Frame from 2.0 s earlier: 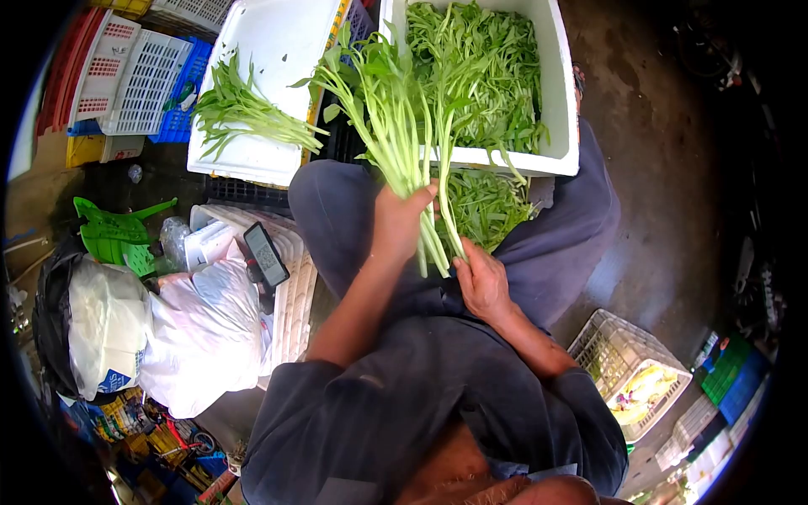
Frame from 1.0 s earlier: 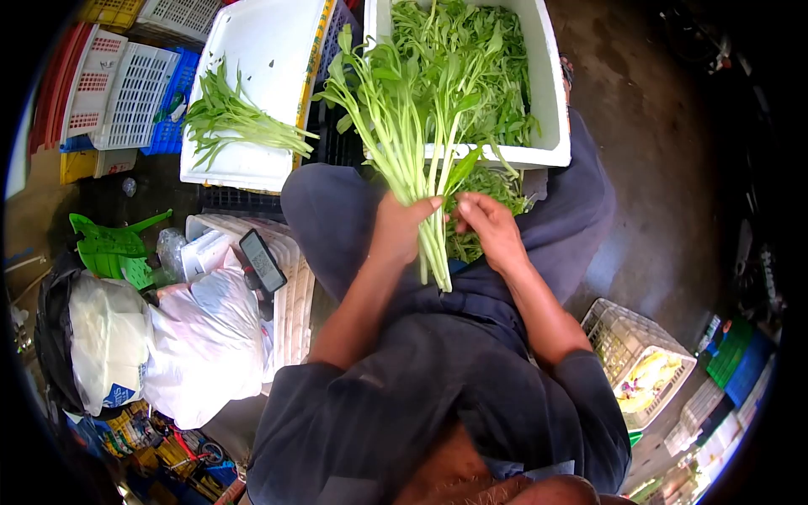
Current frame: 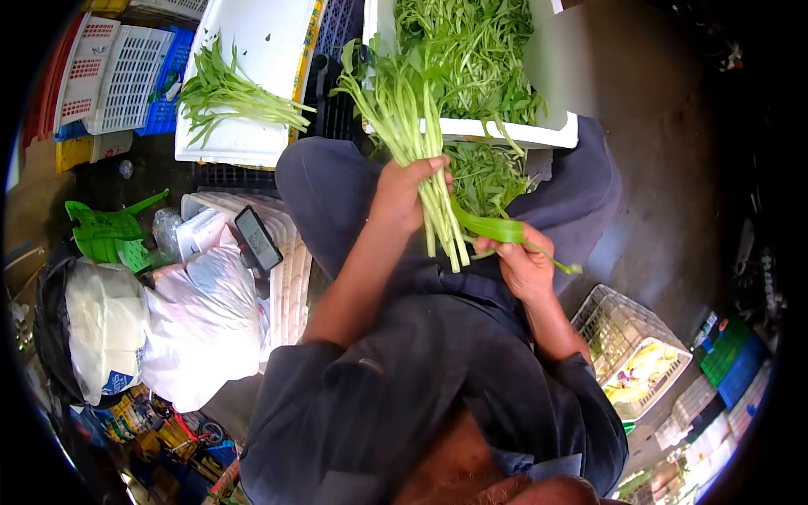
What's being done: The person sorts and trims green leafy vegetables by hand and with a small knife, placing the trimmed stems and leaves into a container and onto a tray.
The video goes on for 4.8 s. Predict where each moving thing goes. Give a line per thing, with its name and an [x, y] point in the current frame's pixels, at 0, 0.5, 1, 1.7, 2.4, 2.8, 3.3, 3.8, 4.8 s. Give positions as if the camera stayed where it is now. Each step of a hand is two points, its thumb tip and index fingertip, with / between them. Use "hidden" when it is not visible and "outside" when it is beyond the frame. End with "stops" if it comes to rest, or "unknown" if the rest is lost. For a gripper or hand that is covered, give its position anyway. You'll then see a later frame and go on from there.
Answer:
large bunch of water spinach: [409, 139] [399, 130] [414, 134] [405, 127] [405, 123] [414, 127] [417, 133] [405, 126] [350, 87]
left hand: [439, 160]/[439, 149] [424, 148]/[424, 135] [447, 174]/[444, 156] [433, 174]/[434, 159] [440, 158]/[437, 142] [442, 165]/[442, 148] [448, 181]/[444, 157] [432, 162]/[428, 147] [381, 135]/[378, 113]
right hand: [498, 244]/[490, 234] [497, 222]/[493, 215] [454, 233]/[458, 201] [517, 142]/[512, 143] [468, 219]/[466, 204] [459, 228]/[455, 211] [464, 172]/[457, 179] [474, 206]/[472, 215] [476, 86]/[480, 83]

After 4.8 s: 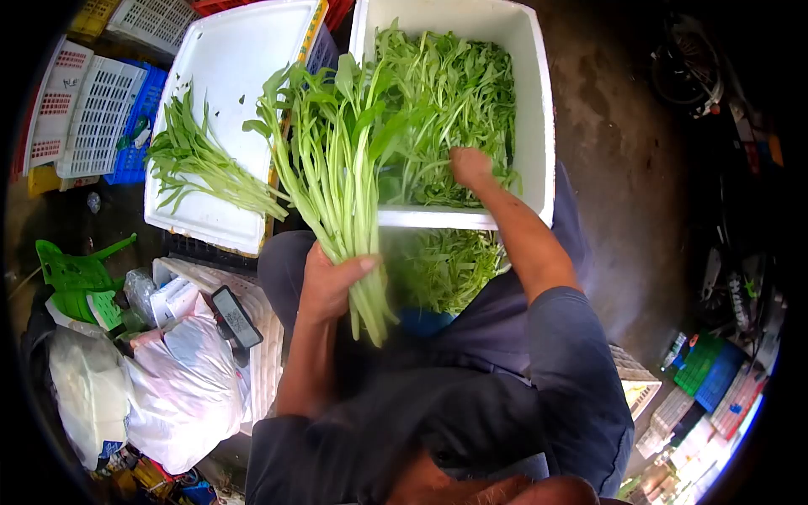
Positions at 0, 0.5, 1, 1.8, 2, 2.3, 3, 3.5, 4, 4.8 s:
large bunch of water spinach: [338, 202] [339, 215] [335, 214] [335, 206] [362, 220] [393, 234] [391, 232] [385, 233] [390, 239] [393, 235]
single water spinach stalk: hidden hidden hidden [464, 172] [490, 177] [470, 224] [438, 261] [430, 279] [432, 295] [435, 291]
left hand: [373, 261]/[367, 232] [371, 266]/[368, 242] [369, 261]/[364, 236] [368, 259]/[364, 233] [397, 275]/[393, 245] [421, 279]/[423, 250] [422, 270]/[428, 248] [421, 272]/[423, 249] [417, 271]/[424, 250] [423, 266]/[424, 246]
right hand: [454, 164]/[458, 159] [497, 274]/[500, 267] [443, 186]/[441, 187] [451, 196]/[448, 198] [469, 253]/[461, 239] [468, 297]/[460, 278] [448, 311]/[443, 309] [435, 338]/[434, 339] [478, 334]/[476, 304] [478, 378]/[476, 372]

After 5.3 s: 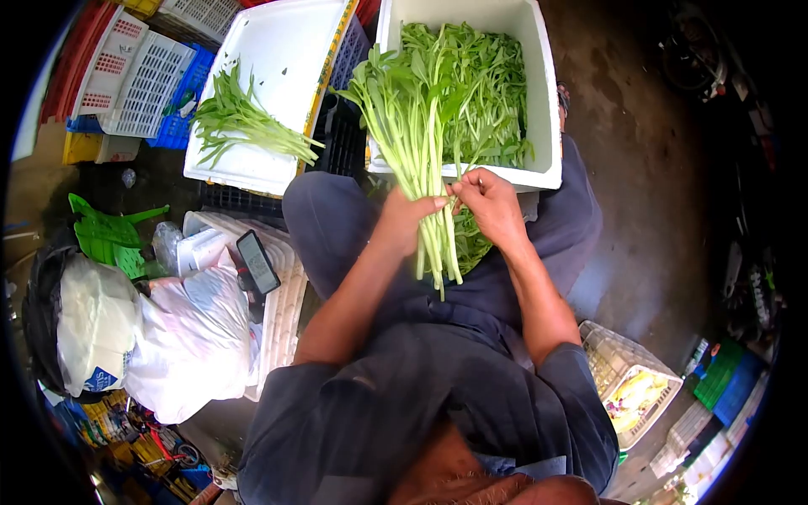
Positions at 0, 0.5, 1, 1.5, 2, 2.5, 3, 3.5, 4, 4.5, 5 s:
large bunch of water spinach: [414, 158] [408, 152] [406, 156] [413, 174] [409, 215] [399, 251] [429, 201] [374, 222] [365, 227] [392, 227] [246, 162]
blue utility knife: hidden hidden hidden hidden [373, 99] [373, 99] [373, 99] [373, 99] [376, 110] [463, 177] [543, 230]
left hand: [441, 198]/[443, 181] [428, 176]/[436, 164] [430, 184]/[439, 173] [442, 208]/[443, 195] [414, 257]/[423, 239] [340, 241]/[372, 245] [365, 251]/[372, 191] [363, 182]/[357, 174] [351, 194]/[354, 184] [399, 188]/[397, 178] [229, 53]/outside
right hand: [456, 182]/[455, 186] [478, 265]/[481, 247] [465, 262]/[458, 263] [452, 279]/[450, 274] [444, 234]/[407, 184] [413, 252]/[390, 228] [420, 220]/[427, 201] [403, 204]/[420, 161] [359, 102]/[367, 106] [467, 183]/[459, 173] [547, 229]/[536, 220]

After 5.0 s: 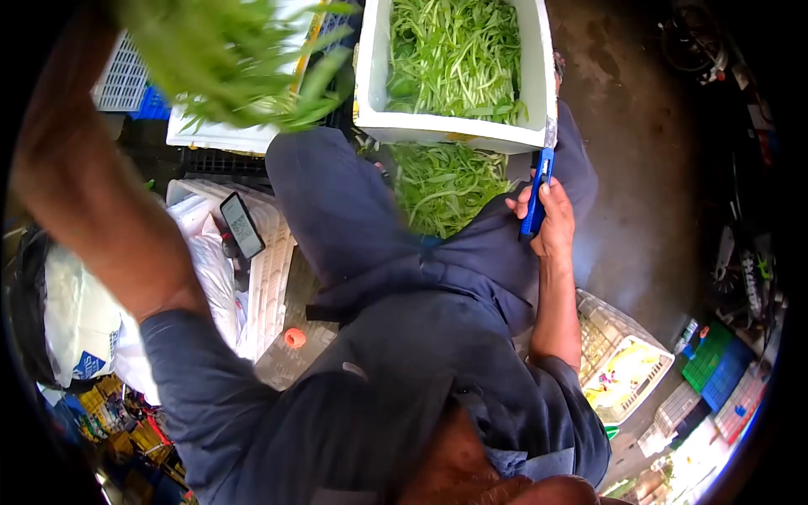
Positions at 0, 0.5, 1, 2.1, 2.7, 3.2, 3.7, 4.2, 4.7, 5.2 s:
large bunch of water spinach: [221, 50] [345, 243] [352, 253] [284, 244] [248, 25] outside [255, 9] [263, 10] stops
blue utility knife: [540, 183] [453, 216] [425, 203] [456, 196] [460, 169] [453, 161] [443, 161] [443, 171] [439, 173] [433, 173]
left hand: outside [397, 206]/[395, 196] [405, 219]/[400, 215] [334, 209]/[332, 196] outside outside [311, 8]/outside [262, 75]/[270, 53] [236, 130]/[249, 90] [271, 103]/[281, 79]
right hand: [544, 183]/[533, 173] [450, 230]/[453, 212] [434, 224]/[439, 210] [458, 218]/[460, 208] [461, 189]/[466, 187] [454, 178]/[459, 181] [444, 179]/[449, 180] [445, 189]/[451, 191] [441, 191]/[446, 193] [436, 191]/[441, 190]

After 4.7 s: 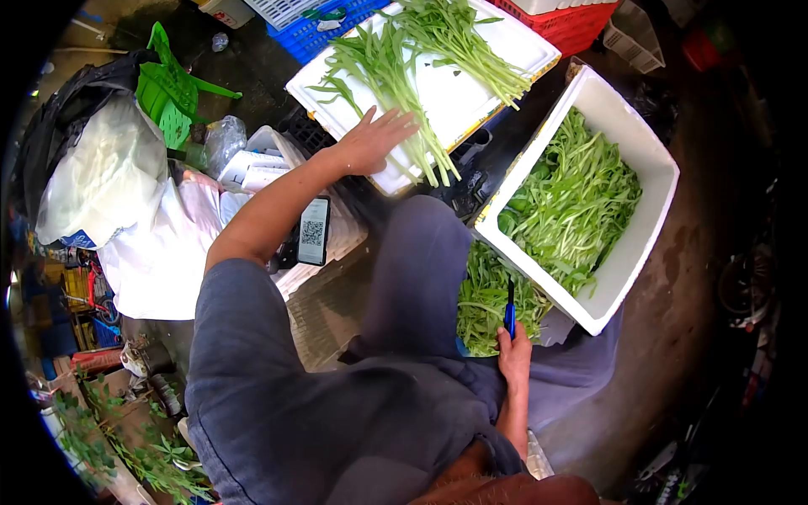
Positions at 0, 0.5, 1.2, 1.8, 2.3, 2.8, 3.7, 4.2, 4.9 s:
small bunch of water spinach: [396, 98] [396, 93] [377, 200] [419, 334] [390, 303] [415, 59] [436, 53] stops
blue utility knife: [510, 313] [506, 310] [529, 313] [511, 348] [518, 370] [533, 338] [529, 328] [531, 326] [523, 231]
left hand: [376, 152]/[414, 125] [423, 152]/[447, 138] [499, 240]/[492, 205] [499, 345]/[488, 337] [479, 318]/[472, 306] [489, 85]/[494, 81] [455, 110]/[447, 98] [444, 82]/[439, 79] [468, 141]/[466, 139]
right hand: [503, 328]/[504, 329] [499, 325]/[501, 324] [517, 326]/[518, 323] [505, 362]/[517, 351] [510, 383]/[514, 377] [525, 353]/[525, 348] [522, 343]/[522, 345] [523, 341]/[523, 343] [522, 248]/[530, 234]

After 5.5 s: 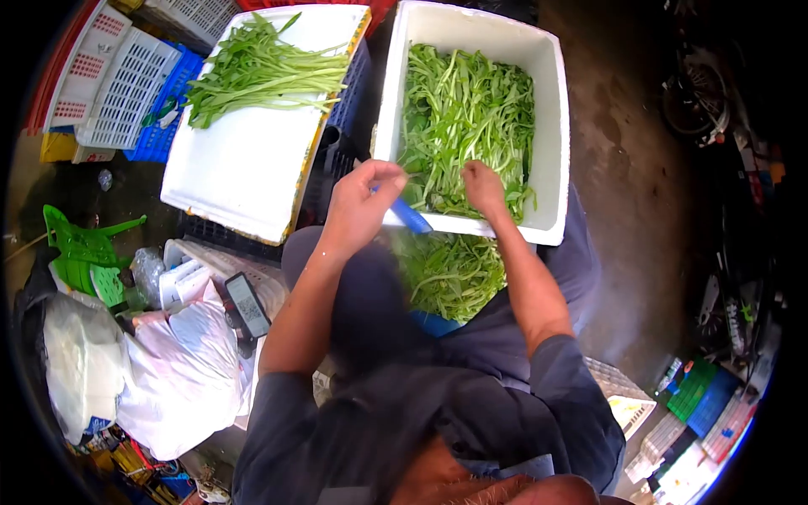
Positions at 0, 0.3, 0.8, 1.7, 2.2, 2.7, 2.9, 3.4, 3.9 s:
single water spinach stalk: hidden hidden [483, 148] [480, 281] [477, 279] [474, 274] [463, 271] [419, 191] [384, 125]
left hand: [400, 179]/[399, 176] [403, 176]/[401, 173] [395, 173]/[395, 170] [476, 291]/[477, 285] [467, 307]/[467, 294] [468, 300]/[468, 294] [459, 290]/[459, 285] [421, 210]/[426, 201] [394, 150]/[390, 155]
right hand: [466, 170]/[468, 167] [485, 145]/[478, 131] [496, 126]/[497, 117] [497, 268]/[501, 260] [486, 299]/[479, 303] [477, 294]/[473, 299] [462, 329]/[464, 335] [464, 333]/[468, 324] [476, 171]/[480, 170]

